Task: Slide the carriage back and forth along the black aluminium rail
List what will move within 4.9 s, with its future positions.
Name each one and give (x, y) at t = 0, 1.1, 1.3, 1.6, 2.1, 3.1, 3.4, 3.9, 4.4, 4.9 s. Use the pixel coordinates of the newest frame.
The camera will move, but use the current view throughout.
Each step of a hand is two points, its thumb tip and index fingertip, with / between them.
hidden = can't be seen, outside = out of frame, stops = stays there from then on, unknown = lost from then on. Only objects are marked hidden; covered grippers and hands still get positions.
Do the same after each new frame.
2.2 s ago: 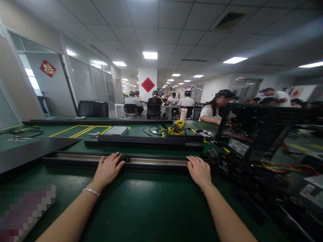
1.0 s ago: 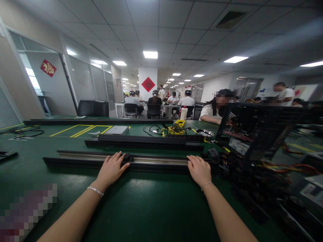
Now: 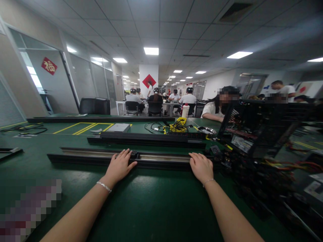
small black rail carriage: (135, 155) (139, 155) (142, 155) (145, 155) (146, 155) (149, 157) (152, 157) (153, 157) (153, 157) (157, 156)
left hand: (136, 162)/(133, 152) (141, 162)/(137, 152) (144, 164)/(140, 152) (148, 164)/(144, 153) (148, 164)/(144, 153) (150, 166)/(147, 153) (150, 166)/(149, 153) (150, 166)/(150, 153) (150, 167)/(150, 155) (152, 168)/(154, 155)

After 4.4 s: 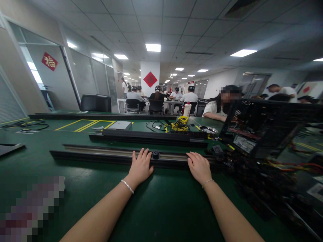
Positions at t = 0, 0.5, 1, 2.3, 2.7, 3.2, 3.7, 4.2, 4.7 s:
small black rail carriage: (155, 155) (159, 155) (159, 156) (163, 156) (164, 155) (164, 155) (166, 156) (169, 156) (169, 156)
left hand: (152, 166)/(152, 154) (154, 167)/(156, 154) (155, 169)/(156, 155) (156, 167)/(160, 157) stops
right hand: (190, 159)/(187, 154) (190, 159)/(186, 154) (190, 159)/(187, 154) (190, 159)/(187, 154) (174, 164)/(170, 157) (172, 168)/(167, 159) (173, 167)/(168, 160) (176, 166)/(170, 160) (176, 166)/(170, 160)

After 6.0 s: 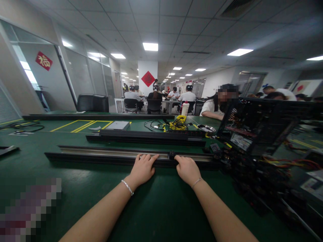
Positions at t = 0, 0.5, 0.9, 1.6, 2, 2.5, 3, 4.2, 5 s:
small black rail carriage: (172, 155) (174, 155) (176, 155) (178, 155) (179, 156) (181, 155) (186, 156) (192, 157) (194, 156)
right hand: (180, 164)/(175, 160) (182, 163)/(177, 161) (183, 163)/(179, 161) (185, 162)/(181, 161) (187, 162)/(183, 161) (189, 161)/(184, 161) (193, 161)/(188, 161) (200, 159)/(194, 160) (191, 156)/(191, 152)

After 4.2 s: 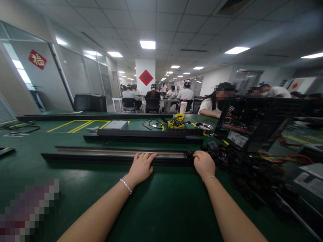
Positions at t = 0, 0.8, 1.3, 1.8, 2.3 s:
small black rail carriage: (190, 155) (192, 154) (194, 154) (197, 153) (199, 154)
right hand: (198, 157)/(192, 157) (189, 154)/(189, 150) (191, 154)/(195, 147) (194, 154)/(197, 149) (197, 154)/(199, 150)

